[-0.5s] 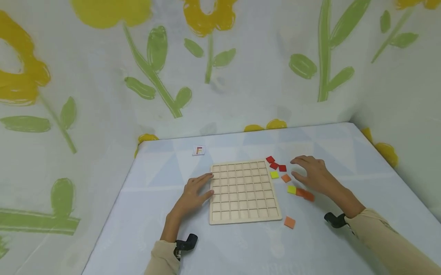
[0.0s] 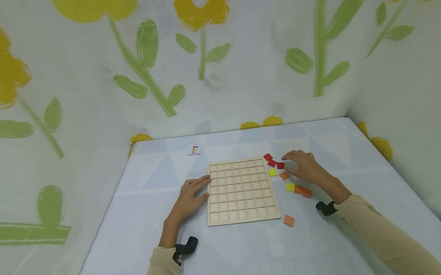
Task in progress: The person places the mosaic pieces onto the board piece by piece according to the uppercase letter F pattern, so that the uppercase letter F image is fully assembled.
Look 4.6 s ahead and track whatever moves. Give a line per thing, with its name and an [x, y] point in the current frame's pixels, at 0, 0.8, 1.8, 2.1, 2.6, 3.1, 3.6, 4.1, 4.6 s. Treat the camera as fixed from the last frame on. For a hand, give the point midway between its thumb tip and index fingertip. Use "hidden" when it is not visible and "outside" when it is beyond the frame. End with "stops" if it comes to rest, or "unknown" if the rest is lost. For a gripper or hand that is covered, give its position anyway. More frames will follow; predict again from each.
red square tile: [280, 166] [281, 165] [254, 163] [245, 165] [236, 169] [229, 172] stops
right hand: [283, 166] [281, 167] [255, 167] [246, 168] [236, 171] [229, 175] [228, 176] [229, 175] [250, 166]

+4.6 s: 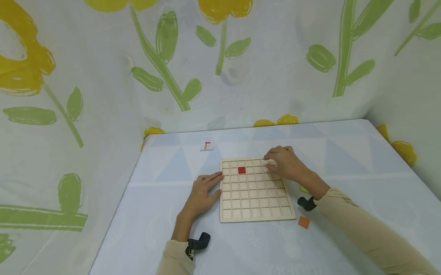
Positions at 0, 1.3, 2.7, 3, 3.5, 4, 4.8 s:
red square tile: hidden [288, 161] [262, 164] [257, 165] [253, 167] stops
right hand: [264, 164] [287, 164] [262, 167] [257, 169] [252, 171] [249, 172] [260, 164]

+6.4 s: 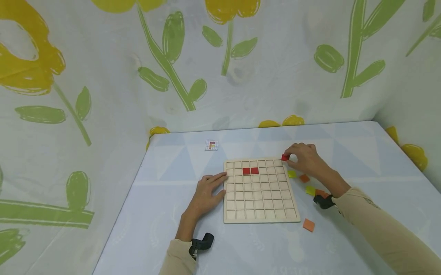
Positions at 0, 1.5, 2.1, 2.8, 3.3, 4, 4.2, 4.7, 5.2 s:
red square tile: [285, 158] [263, 170] stops
orange square tile: hidden hidden hidden hidden [330, 200] [331, 199] [331, 198] [332, 197] [329, 191]
right hand: [285, 160] [263, 172] [263, 173] [278, 168] [296, 174] [320, 190] [326, 195] [331, 199] [329, 195]

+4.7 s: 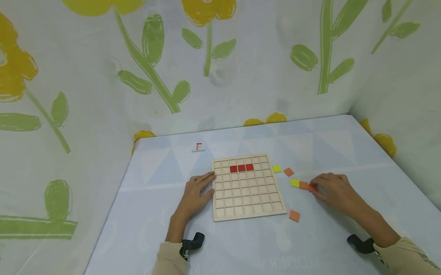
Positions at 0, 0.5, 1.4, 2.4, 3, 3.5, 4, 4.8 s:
orange square tile: [313, 188] [310, 182] [277, 173] [250, 171] [237, 173] [235, 175] stops
right hand: [313, 190] [310, 186] [276, 177] [249, 175] [235, 177] [234, 179] [233, 179] [261, 171]

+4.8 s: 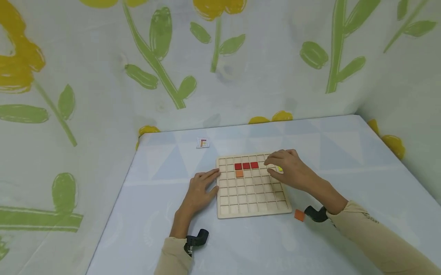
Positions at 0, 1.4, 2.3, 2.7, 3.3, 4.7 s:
orange square tile: [309, 185] [309, 185] [310, 184] [303, 178] [289, 175] [253, 176]
right hand: [267, 170] [311, 184] [311, 185] [304, 181] [289, 179] [254, 179]

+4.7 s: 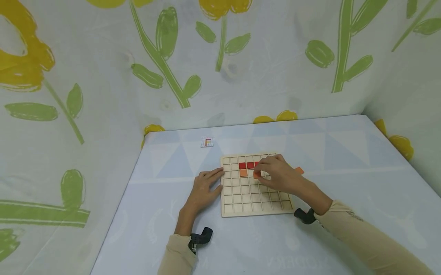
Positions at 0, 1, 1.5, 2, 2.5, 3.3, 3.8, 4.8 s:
orange square tile: [256, 175] [246, 179] stops
right hand: [257, 179] [243, 183] [244, 183] [243, 183] [267, 177] [300, 195] [303, 210] [304, 218]

